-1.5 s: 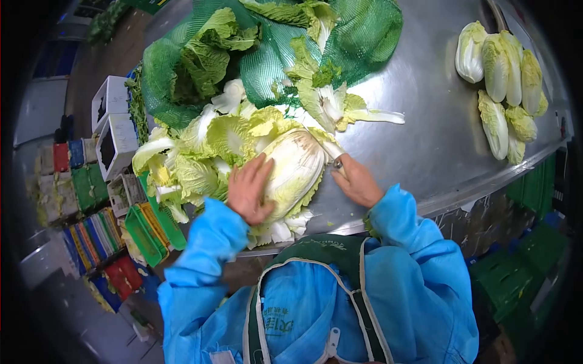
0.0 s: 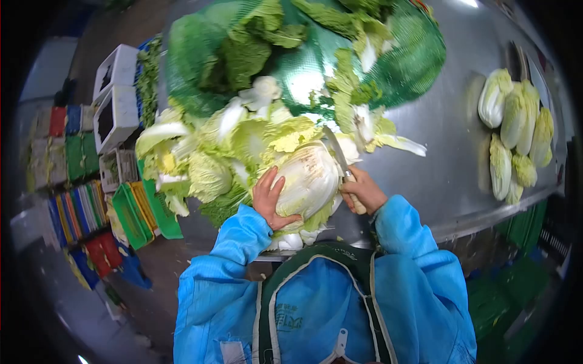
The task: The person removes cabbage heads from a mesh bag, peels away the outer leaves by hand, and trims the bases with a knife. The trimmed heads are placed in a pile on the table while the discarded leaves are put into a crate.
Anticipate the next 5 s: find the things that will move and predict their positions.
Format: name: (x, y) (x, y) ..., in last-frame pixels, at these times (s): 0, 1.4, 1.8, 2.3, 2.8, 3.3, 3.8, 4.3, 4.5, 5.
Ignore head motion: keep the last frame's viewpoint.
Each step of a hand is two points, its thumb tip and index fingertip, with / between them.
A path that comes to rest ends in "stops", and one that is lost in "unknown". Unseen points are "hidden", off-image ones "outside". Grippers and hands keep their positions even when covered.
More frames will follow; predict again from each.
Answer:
curved knife with wooden handle: (344, 168) hidden (259, 163) (237, 176) (217, 189) (206, 197) (195, 205) (190, 200) (187, 197) (320, 122)
napa cabbage head: (306, 182) (262, 194) (244, 218) (265, 213) (235, 234) (221, 225) (214, 231) (222, 190) (188, 215) (214, 194)
left hand: (298, 217)/(284, 178) (279, 215)/(240, 186) (252, 229)/(225, 169) (248, 213)/(260, 170) (211, 240)/(211, 204) (188, 221)/(191, 184) (202, 244)/(171, 197) (232, 177)/(176, 161) (193, 219)/(163, 176) (186, 194)/(198, 168)
right hand: (340, 186)/(333, 175) (278, 192)/(268, 151) (269, 197)/(256, 162) (265, 209)/(273, 175) (229, 213)/(220, 186) (228, 238)/(216, 214) (220, 232)/(208, 206) (231, 186)/(202, 163) (201, 219)/(179, 187) (307, 149)/(302, 100)

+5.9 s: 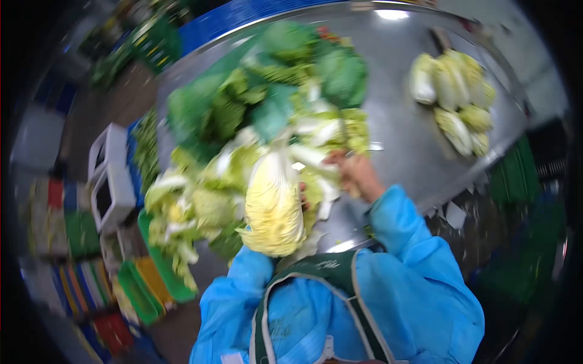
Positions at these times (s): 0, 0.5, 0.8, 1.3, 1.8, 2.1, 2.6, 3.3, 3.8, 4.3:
curved knife with wooden handle: hidden hidden hidden hidden (409, 128) (400, 109) (415, 138) (492, 168) (487, 125) (319, 84)
napa cabbage head: (273, 202) (411, 159) (490, 157) (475, 152) (375, 133) (366, 133) (352, 165) (489, 145) (495, 142) (495, 142)
bunch of loose cabbage leaves: (330, 146) (330, 146) (330, 146) (330, 146) (330, 146) (330, 146) (330, 146) (330, 146) (341, 137) (298, 191)
single pale cabbage leaf: hidden hidden hidden hidden hidden (393, 134) (411, 148) (402, 149) stops
left hand: (275, 187)/(291, 179) (399, 148)/(389, 135) (367, 184)/(365, 162) (391, 127)/(388, 130) (374, 116)/(369, 115) (380, 123)/(355, 106) (350, 143)/(364, 142) (421, 150)/(419, 141) (367, 139)/(357, 115) (323, 229)/(321, 204)
right hand: (330, 163)/(332, 160) (434, 171)/(421, 163) (498, 174)/(492, 166) (486, 169)/(479, 156) (399, 133)/(404, 116) (399, 131)/(400, 119) (410, 144)/(411, 130) (499, 156)/(495, 156) (475, 124)/(475, 125) (318, 88)/(313, 85)

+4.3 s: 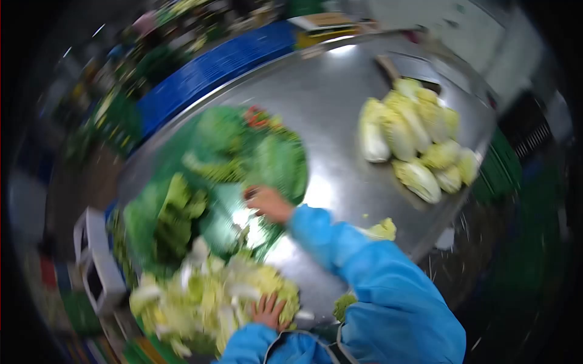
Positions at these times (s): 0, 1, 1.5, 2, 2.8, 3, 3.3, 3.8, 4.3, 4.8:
curved knife with wooden handle: (248, 196) (308, 132) (286, 133) (344, 167) (290, 281) (287, 278) (283, 278) (282, 274) (253, 291) (237, 295)
napa cabbage head: (279, 166) (273, 173) (235, 216) (269, 260) (252, 303) (253, 303) (254, 303) (254, 303) (231, 312) (231, 304)
green mesh bag: (215, 182) (230, 172) (223, 187) (236, 193) (213, 220) stops
bunch of loose cabbage leaves: (260, 291) hidden hidden hidden (195, 316) (195, 316) (195, 316) (195, 316) (195, 316) hidden
left hand: (290, 323)/(283, 301) (251, 142)/(246, 138) (247, 204)/(243, 198) (283, 287)/(276, 282) (275, 317)/(265, 305) (276, 316)/(265, 302) (276, 315)/(268, 303) (273, 319)/(266, 305) (240, 330)/(235, 315) (243, 320)/(216, 297)
right hand: (246, 203)/(244, 196) (302, 143)/(301, 137) (278, 154)/(279, 150) (336, 177)/(335, 172) (298, 290)/(302, 283) (298, 289)/(301, 282) (297, 286)/(299, 279) (287, 286)/(284, 284) (256, 317)/(255, 296) (238, 318)/(242, 300)

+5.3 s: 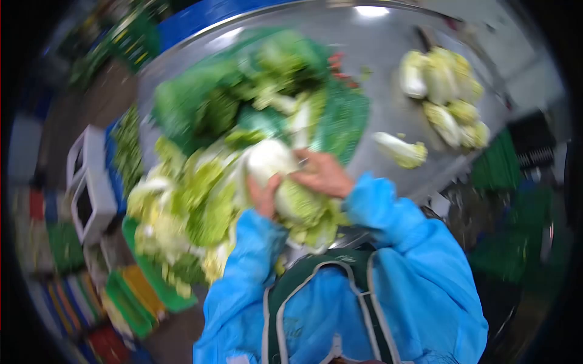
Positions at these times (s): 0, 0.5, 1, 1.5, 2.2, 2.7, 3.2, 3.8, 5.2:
curved knife with wooden handle: (302, 161) (340, 118) (337, 141) (334, 168) (319, 143) (318, 134) (357, 137) (377, 161) (384, 134)
napa cabbage head: (286, 182) (256, 211) (295, 191) (284, 205) (266, 220) (280, 237) (316, 172) (346, 178) (321, 205)
left hand: (276, 176)/(262, 162) (248, 197)/(266, 182) (273, 171)/(285, 169) (262, 173)/(291, 160) (264, 203)/(286, 188) (266, 210)/(296, 199) (300, 164)/(279, 153) (351, 170)/(333, 153) (316, 193)/(339, 182)
right hand: (293, 175)/(295, 155) (342, 141)/(338, 121) (326, 175)/(325, 151) (334, 179)/(326, 163) (319, 171)/(312, 157) (321, 148)/(323, 134) (348, 162)/(333, 149) (372, 169)/(364, 163) (389, 153)/(384, 135)

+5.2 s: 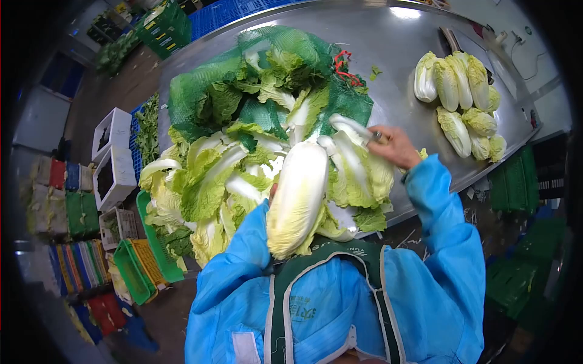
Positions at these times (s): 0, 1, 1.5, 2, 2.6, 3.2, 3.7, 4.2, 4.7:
curved knife with wooden handle: (366, 133) (357, 154) hidden hidden hidden (312, 35) (319, 127) (323, 169) (312, 162)
napa cabbage head: (298, 198) (285, 228) (323, 156) (499, 127) (479, 122) stops
napa cabbage head: (291, 53) (291, 53) (291, 53) (291, 53) (291, 53) (294, 59) (280, 161) (292, 183) (289, 181)
green mesh bag: (271, 86) (271, 86) (271, 86) (271, 86) (260, 89) (248, 81) (265, 91) stops
left hand: (280, 183)/(312, 177) (281, 207)/(303, 194) (316, 139)/(330, 136) (402, 147)/(403, 123) (283, 62)/(268, 63) (287, 53)/(278, 56) (274, 183)/(253, 141) (289, 209)/(268, 168) (281, 200)/(265, 162)
right hand: (367, 153)/(368, 135) (366, 160)/(367, 152) (353, 178)/(360, 156) (504, 142)/(498, 143) (448, 95)/(442, 96) (305, 42)/(307, 45) (326, 147)/(323, 143) (328, 180)/(332, 174) (324, 176)/(325, 170)

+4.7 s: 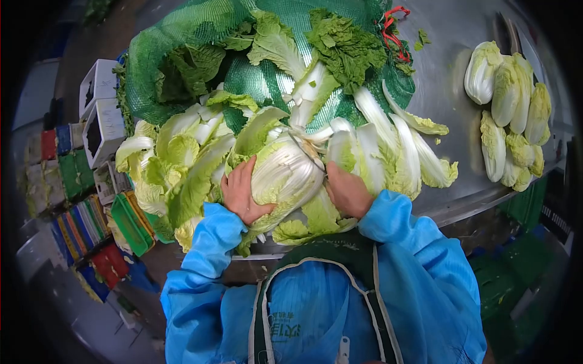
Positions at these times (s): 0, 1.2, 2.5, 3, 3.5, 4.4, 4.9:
curved knife with wooden handle: (317, 162) (299, 186) hidden (292, 151) (283, 137) (288, 175) (256, 182)
napa cabbage head: (284, 180) (253, 216) (234, 181) (262, 159) (251, 148) (223, 173) (237, 178)
left hand: (273, 208)/(253, 158) (248, 245)/(214, 201) (247, 208)/(247, 185) (247, 194)/(245, 183) (271, 173)/(245, 159) (224, 206)/(232, 173) (245, 210)/(236, 181)
right hand: (329, 185)/(332, 176) (299, 226)/(292, 207) (276, 205)/(286, 175) (280, 172)/(287, 154) (284, 154)/(293, 153) (270, 185)/(275, 165) (250, 214)/(255, 177)

